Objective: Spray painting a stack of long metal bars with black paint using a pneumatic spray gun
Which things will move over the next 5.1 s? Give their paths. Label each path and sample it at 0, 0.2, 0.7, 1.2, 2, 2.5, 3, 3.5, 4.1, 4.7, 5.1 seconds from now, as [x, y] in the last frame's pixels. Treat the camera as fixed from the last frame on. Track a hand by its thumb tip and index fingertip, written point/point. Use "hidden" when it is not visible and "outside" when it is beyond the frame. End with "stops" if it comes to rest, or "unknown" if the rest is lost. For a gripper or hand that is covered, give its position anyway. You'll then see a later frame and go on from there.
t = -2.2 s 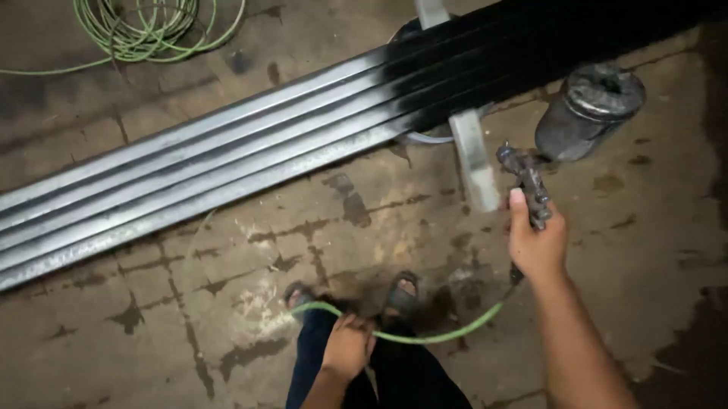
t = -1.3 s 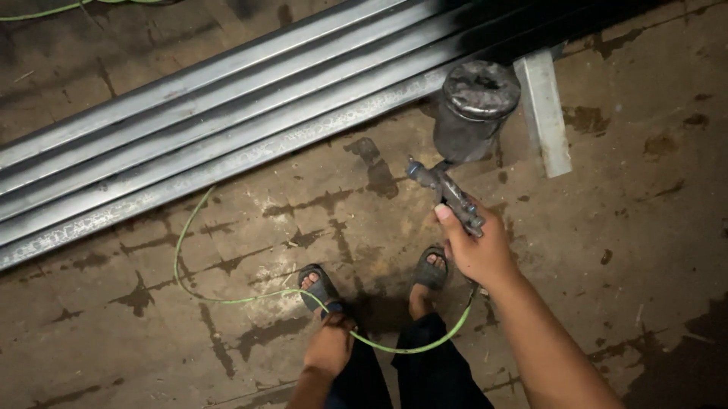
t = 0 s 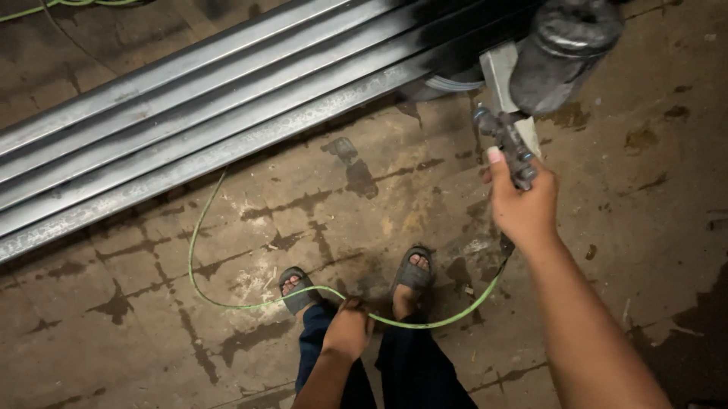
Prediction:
pneumatic spray gun with paint cup: [507, 136] [473, 145] [410, 165] [416, 162] [501, 125] [493, 144] [409, 166] [356, 184] [395, 167] [478, 141] [492, 138]
green air hose: [378, 318] [368, 324] [356, 332] [353, 334] [374, 314] [379, 319] [362, 332] [349, 336] [350, 331] [372, 319] [375, 319]
left hand: [372, 318]/[369, 311] [362, 324]/[360, 310] [347, 330]/[352, 313] [344, 329]/[350, 313] [368, 316]/[366, 305] [375, 319]/[372, 313] [355, 334]/[352, 316] [340, 334]/[339, 321] [341, 329]/[344, 316] [364, 329]/[367, 336] [367, 327]/[370, 333]
right hand: [493, 153]/[492, 176] [461, 164]/[460, 185] [404, 187]/[414, 204] [408, 181]/[412, 207] [489, 139]/[485, 171] [478, 159]/[487, 181] [402, 184]/[409, 194] [352, 208]/[364, 221] [388, 187]/[391, 207] [466, 155]/[467, 180] [476, 154]/[479, 176]

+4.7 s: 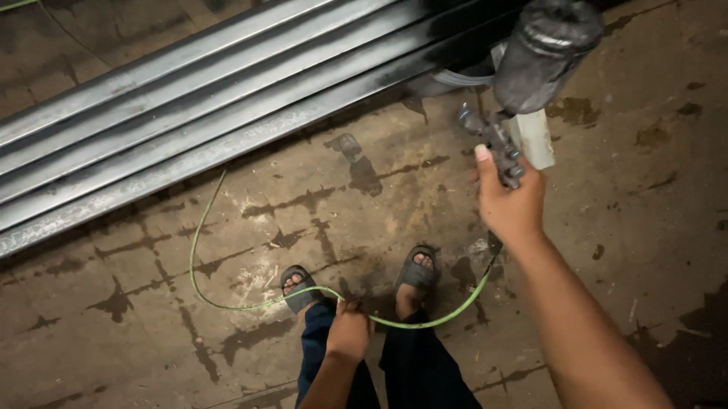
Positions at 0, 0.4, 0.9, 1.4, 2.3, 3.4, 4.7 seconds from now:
pneumatic spray gun with paint cup: [493, 137] [506, 134] [419, 159] [364, 179] [450, 149] [500, 118] [385, 159]
green air hose: [377, 319] [380, 319] [361, 329] [351, 334] [366, 325] [385, 315] [368, 327]
left hand: [368, 329]/[371, 337] [371, 327]/[373, 333] [357, 323]/[356, 315] [344, 326]/[343, 319] [364, 320]/[357, 309] [381, 318]/[379, 308] [364, 328]/[364, 319]
right hand: [480, 151]/[479, 178] [490, 151]/[492, 174] [412, 180]/[421, 189] [360, 203]/[376, 218] [439, 170]/[442, 189] [487, 132]/[485, 160] [381, 181]/[392, 195]

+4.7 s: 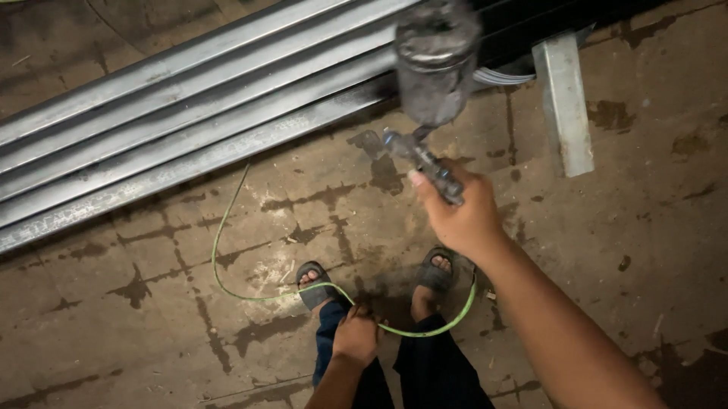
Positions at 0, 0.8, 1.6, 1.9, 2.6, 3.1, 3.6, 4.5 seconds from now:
pneumatic spray gun with paint cup: [422, 158] [551, 102] [558, 135] [473, 161] [357, 189] [350, 180] [450, 149] [371, 186]
green air hose: [386, 328] [417, 319] [416, 325] [402, 337] [375, 343] [363, 341] [386, 332] [370, 344]
left hand: [381, 329]/[382, 320] [413, 321]/[411, 310] [414, 326]/[409, 310] [402, 332]/[390, 330] [359, 346]/[365, 337] [354, 335]/[356, 333] [378, 333]/[376, 328] [363, 343]/[361, 334]
right hand: [418, 180]/[427, 195] [535, 118]/[529, 145] [545, 150]/[547, 151] [461, 179]/[471, 197] [350, 208]/[365, 219] [345, 199]/[355, 210] [441, 169]/[447, 187] [362, 207]/[376, 217]

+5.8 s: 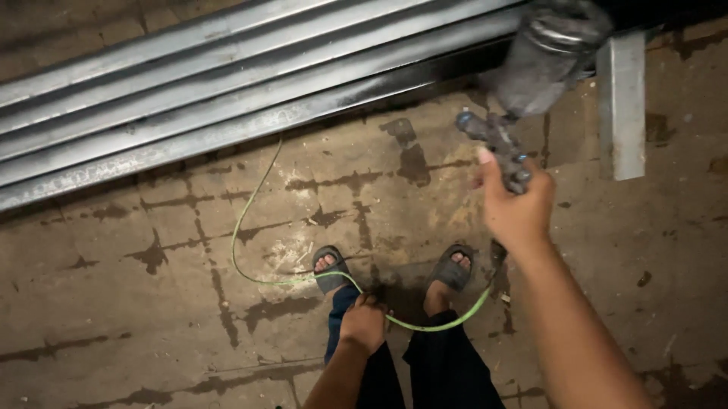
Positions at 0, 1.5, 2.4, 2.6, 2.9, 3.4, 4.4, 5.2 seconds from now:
pneumatic spray gun with paint cup: [497, 141] [376, 162] [495, 132] [546, 119] [528, 131] [407, 150] [447, 139] [643, 97]
green air hose: [394, 320] [375, 325] [393, 314] [404, 308] [410, 317] [385, 322] [386, 321] [427, 304]
left hand: [386, 320]/[384, 313] [370, 316]/[365, 316] [389, 310]/[382, 308] [400, 309]/[394, 305] [405, 311]/[400, 311] [379, 315]/[374, 314] [378, 315]/[375, 312] [425, 303]/[418, 296]
right hand: [484, 154]/[482, 170] [364, 182]/[371, 195] [481, 150]/[483, 175] [531, 137]/[540, 162] [510, 146]/[509, 170] [398, 171]/[415, 195] [431, 156]/[433, 183] [625, 110]/[608, 128]

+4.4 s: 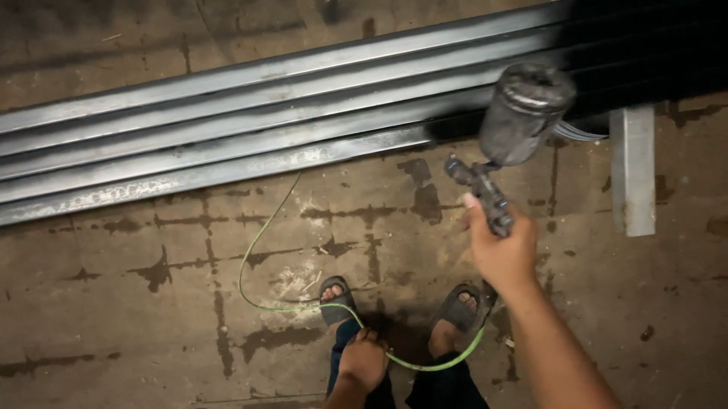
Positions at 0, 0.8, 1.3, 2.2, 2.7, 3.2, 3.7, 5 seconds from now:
pneumatic spray gun with paint cup: [482, 186] [663, 164] [585, 157] [416, 187] [469, 186] [562, 169] [646, 154] [467, 175]
green air hose: [395, 359] [440, 344] [440, 347] [390, 356] [397, 357] [415, 345] [447, 340] [394, 352]
left hand: [387, 352]/[383, 348] [437, 342]/[429, 335] [436, 345]/[429, 338] [382, 348]/[380, 342] [385, 348]/[382, 347] [412, 338]/[400, 333] [444, 340]/[438, 331] [391, 345]/[385, 339]
right hand: [467, 201]/[466, 226] [646, 173]/[630, 188] [567, 170]/[573, 195] [407, 206]/[408, 213] [459, 198]/[467, 217] [546, 182]/[547, 203] [632, 161]/[629, 171] [455, 189]/[462, 205]

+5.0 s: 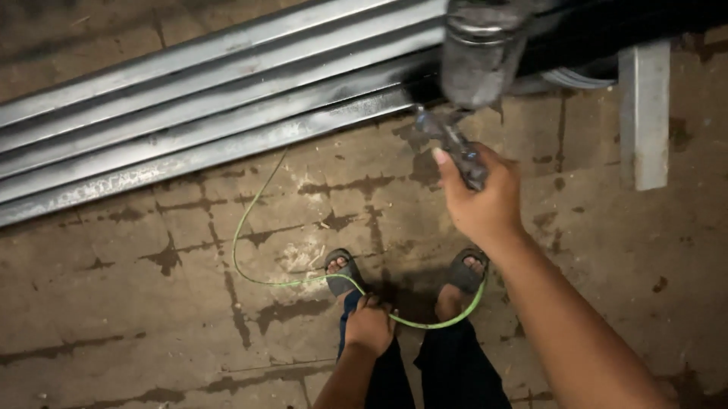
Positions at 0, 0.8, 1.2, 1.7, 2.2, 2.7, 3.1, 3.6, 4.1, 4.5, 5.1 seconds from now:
pneumatic spray gun with paint cup: [452, 140] [414, 155] [505, 125] [627, 100] [678, 80] [553, 97] [471, 115] [398, 139] [433, 131] [505, 113] [631, 90]
green air hose: [398, 320] [394, 322] [409, 315] [439, 306] [460, 298] [432, 309] [400, 312] [388, 319] [396, 319] [415, 313] [447, 302]
left hand: [394, 314]/[389, 308] [391, 317]/[386, 312] [406, 312]/[399, 306] [440, 301]/[429, 300] [457, 299]/[450, 287] [432, 302]/[424, 297] [400, 305]/[393, 300] [385, 312]/[380, 306] [394, 314]/[389, 306] [414, 306]/[407, 299] [443, 302]/[437, 297]
right hand: [439, 156]/[449, 173] [404, 175]/[414, 192] [489, 142]/[493, 160] [611, 109]/[603, 131] [654, 90]/[646, 111] [537, 110]/[534, 143] [455, 128]/[473, 153] [387, 159]/[401, 175] [419, 148]/[425, 160] [488, 126]/[492, 154] [611, 99]/[602, 128]

